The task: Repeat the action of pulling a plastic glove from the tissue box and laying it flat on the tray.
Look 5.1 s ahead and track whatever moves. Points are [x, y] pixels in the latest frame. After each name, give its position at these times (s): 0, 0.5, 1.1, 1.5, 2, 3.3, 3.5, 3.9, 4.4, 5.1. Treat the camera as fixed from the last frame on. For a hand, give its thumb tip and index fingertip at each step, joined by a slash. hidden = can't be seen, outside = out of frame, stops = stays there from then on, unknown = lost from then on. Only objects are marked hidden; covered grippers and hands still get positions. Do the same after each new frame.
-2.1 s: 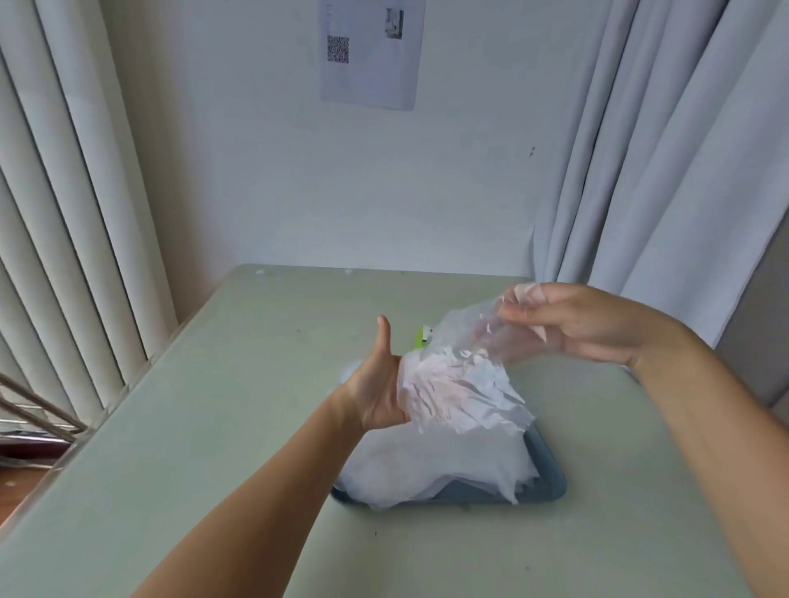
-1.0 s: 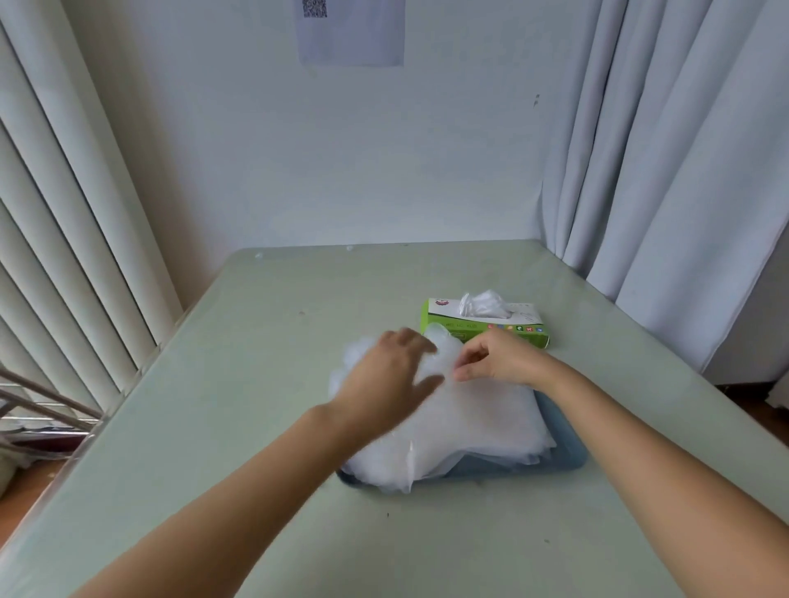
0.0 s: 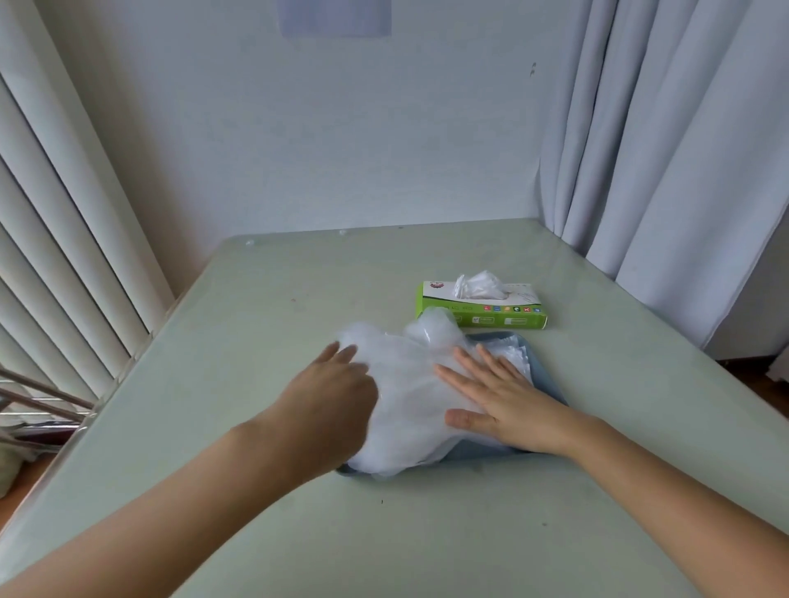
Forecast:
clear plastic glove: [478, 286] [478, 286] [478, 286] [468, 283] [473, 283] [533, 260] [546, 295] [490, 296] [462, 317] [460, 375]
left hand: [352, 404]/[354, 416] [441, 389]/[441, 351] [447, 288]/[447, 276] [463, 297]/[453, 293] [463, 302]/[457, 284] [490, 219]/[503, 279] [510, 285]/[505, 293] [468, 300]/[466, 292] [373, 314]/[368, 305] [443, 374]/[463, 352]
right hand: [450, 419]/[435, 360] [473, 420]/[461, 363] [494, 287]/[478, 286] [463, 286]/[465, 277] [473, 273]/[473, 277] [515, 206]/[514, 216] [501, 251]/[503, 246] [534, 291]/[484, 295] [497, 294]/[471, 275] [460, 367]/[446, 336]

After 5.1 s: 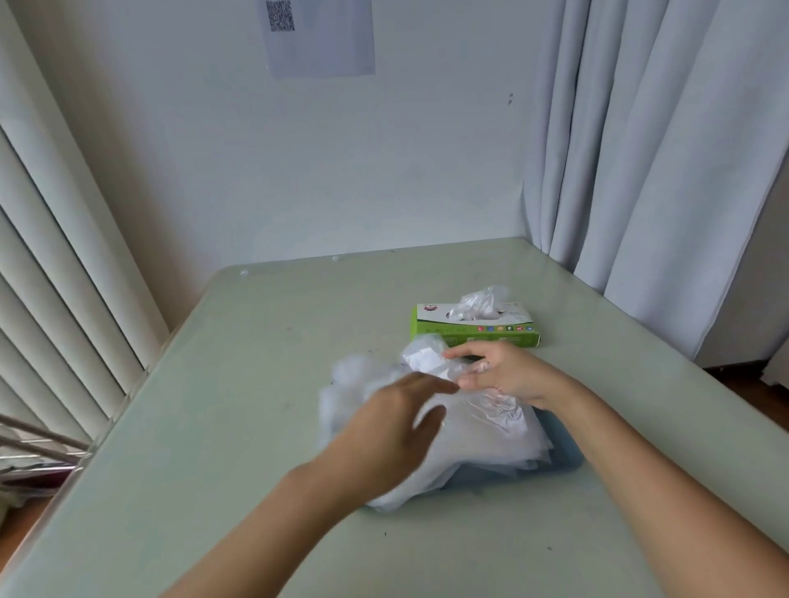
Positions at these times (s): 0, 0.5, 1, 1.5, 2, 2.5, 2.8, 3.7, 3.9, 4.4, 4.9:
clear plastic glove: [456, 401] [451, 399] [441, 403] [441, 403] [441, 403] [417, 392] [412, 395] [436, 418] stops
left hand: [440, 399]/[458, 376] [487, 460]/[482, 421] [367, 400]/[328, 380] [450, 432]/[448, 385] [428, 428]/[445, 385] [429, 440]/[455, 394] [429, 441]/[453, 396] [432, 455]/[414, 368] [417, 457]/[400, 367] [465, 315]/[453, 287] [484, 329]/[464, 305]
right hand: [457, 390]/[442, 359] [469, 373]/[466, 355] [465, 439]/[440, 388] [468, 439]/[447, 381] [464, 417]/[447, 388] [397, 382]/[405, 368] [383, 388]/[394, 379] [467, 454]/[444, 385] [471, 426]/[456, 380] [484, 292]/[497, 292] [504, 268]/[503, 274]

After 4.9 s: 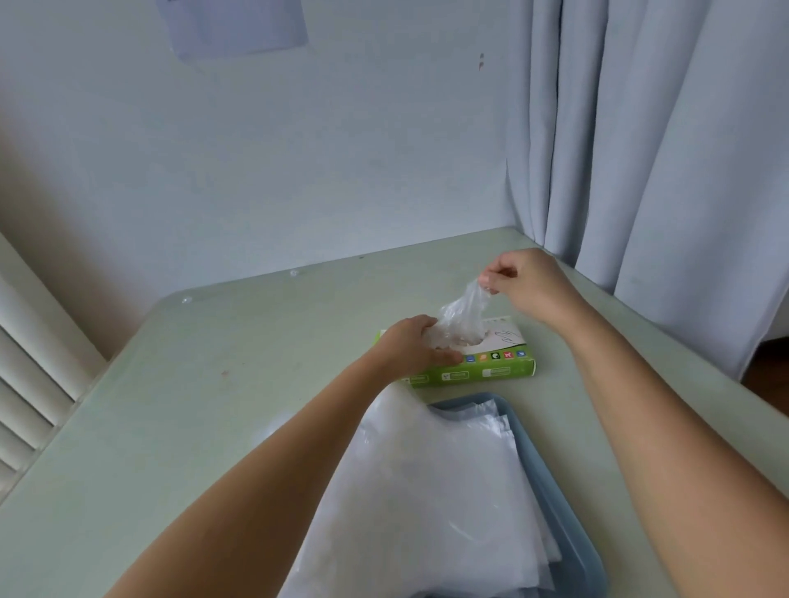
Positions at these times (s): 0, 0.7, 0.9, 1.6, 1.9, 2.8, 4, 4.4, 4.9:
clear plastic glove: [464, 314] [485, 311] [490, 350] [386, 456] [299, 490] [366, 517] [388, 495] [389, 476] [381, 518]
left hand: [463, 359]/[438, 326] [389, 253]/[456, 318] [457, 291]/[490, 340] [370, 465]/[370, 408] [262, 445]/[310, 420] [275, 490]/[303, 487] [416, 564]/[445, 503] [414, 568]/[445, 504] [412, 565]/[398, 471]
right hand: [483, 277]/[481, 285] [532, 205]/[528, 224] [502, 242]/[505, 260] [472, 463]/[403, 405] [399, 473]/[379, 444] [442, 461]/[446, 461] [393, 466]/[426, 467] [376, 407]/[350, 376] [387, 541]/[388, 448]

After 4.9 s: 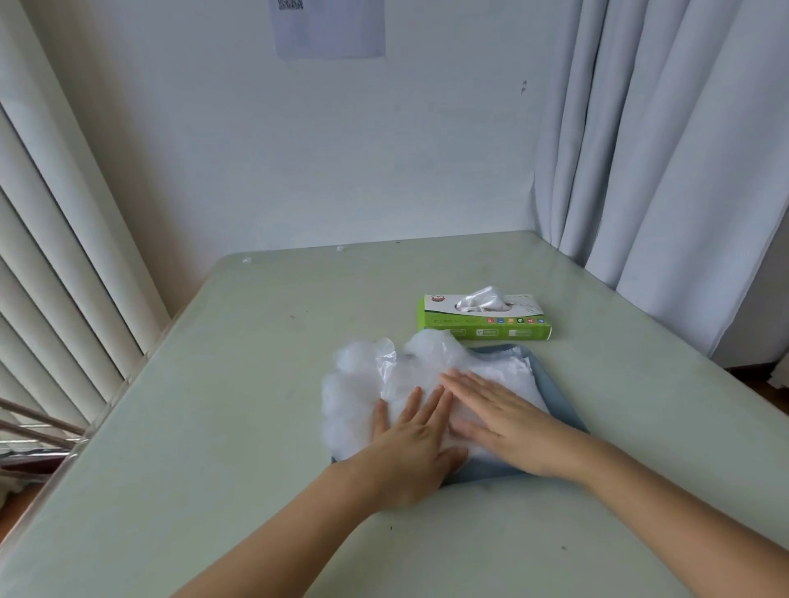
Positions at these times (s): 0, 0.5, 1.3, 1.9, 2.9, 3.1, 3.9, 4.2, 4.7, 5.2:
clear plastic glove: [482, 300] [482, 300] [482, 300] [467, 298] [479, 301] [476, 304] [484, 295] [482, 301] [500, 251] [510, 263]
clear plastic glove: hidden hidden hidden hidden hidden hidden hidden hidden [522, 240] [551, 231]
left hand: [461, 440]/[449, 383] [407, 449]/[358, 384] [448, 307]/[445, 282] [454, 317]/[448, 307] [460, 314]/[454, 293] [459, 315]/[457, 292] [459, 317]/[457, 295] [458, 317]/[454, 294] [460, 318]/[453, 297] [459, 245]/[483, 275]
right hand: [448, 417]/[441, 369] [468, 450]/[466, 379] [482, 298]/[470, 302] [469, 309]/[469, 310] [480, 295]/[485, 303] [480, 305]/[481, 303] [504, 253]/[506, 257] [479, 278]/[482, 280] [535, 209]/[533, 212] [548, 200]/[550, 205]

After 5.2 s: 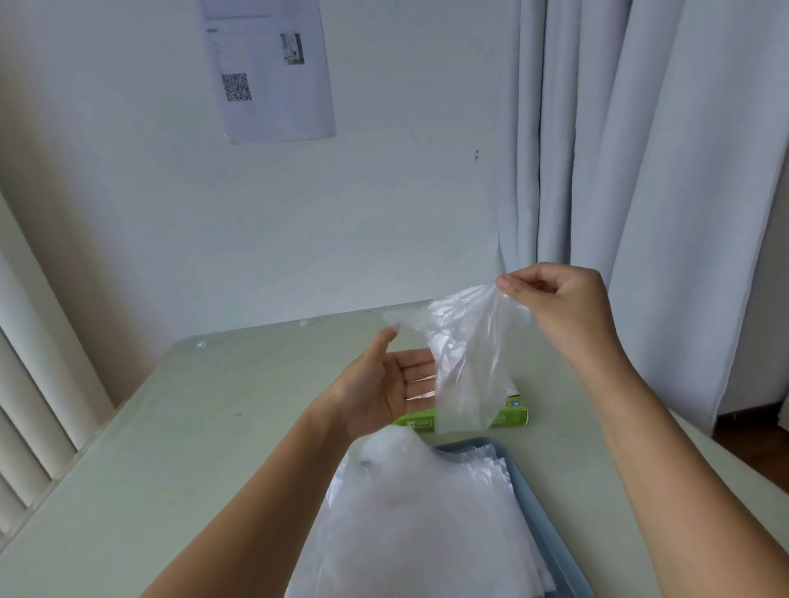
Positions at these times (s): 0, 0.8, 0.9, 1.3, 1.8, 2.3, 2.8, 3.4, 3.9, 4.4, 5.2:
clear plastic glove: [469, 345] [431, 371] [425, 366] [382, 376] [287, 327] [339, 425] [418, 497] [366, 448] [392, 483] [392, 538] [391, 516]
clear plastic glove: [471, 358] [438, 387] [433, 372] [414, 374] [432, 394] stops
left hand: [409, 330]/[437, 366] [425, 328]/[409, 359] [406, 331]/[392, 361] [332, 341]/[348, 357] [259, 318]/[251, 313] [324, 398]/[367, 394] [275, 416]/[418, 452] [301, 448]/[301, 379] [256, 413]/[364, 499] [368, 507]/[379, 468] [289, 484]/[261, 415]
right hand: [499, 277]/[501, 283] [434, 364]/[428, 372] [440, 360]/[444, 368] [450, 369]/[454, 375] [465, 393]/[528, 367] [400, 404]/[424, 390] [527, 533]/[488, 505] [447, 494]/[407, 459] [445, 490]/[395, 398] [455, 521]/[410, 440] [448, 516]/[463, 504]

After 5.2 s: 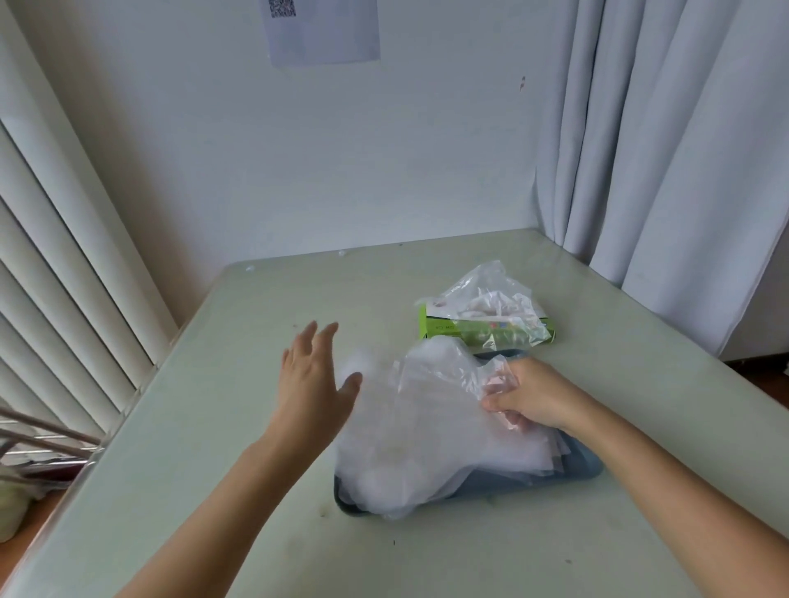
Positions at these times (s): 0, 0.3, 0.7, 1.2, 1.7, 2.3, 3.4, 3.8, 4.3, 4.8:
clear plastic glove: [438, 401] [453, 396] [450, 388] [418, 403] [434, 414] [442, 388] [450, 426] stops
clear plastic glove: [488, 305] [488, 305] [488, 305] [488, 305] [488, 305] [488, 305] [488, 305] [488, 305] [489, 295] [483, 252]
left hand: [359, 369]/[333, 316] [436, 391]/[407, 349] [456, 354]/[454, 351] [408, 361]/[400, 363] [403, 356]/[394, 331] [466, 432]/[471, 411] [429, 406]/[414, 351] [460, 406]/[459, 364] [462, 408]/[458, 365] [379, 287]/[457, 315]
right hand: [483, 405]/[496, 396] [488, 395]/[503, 402] [485, 350]/[472, 347] [480, 356]/[464, 335] [492, 408]/[490, 402] [429, 369]/[446, 366] [459, 453]/[447, 386] [471, 428]/[464, 395] [500, 286]/[526, 292] [542, 231]/[540, 235]

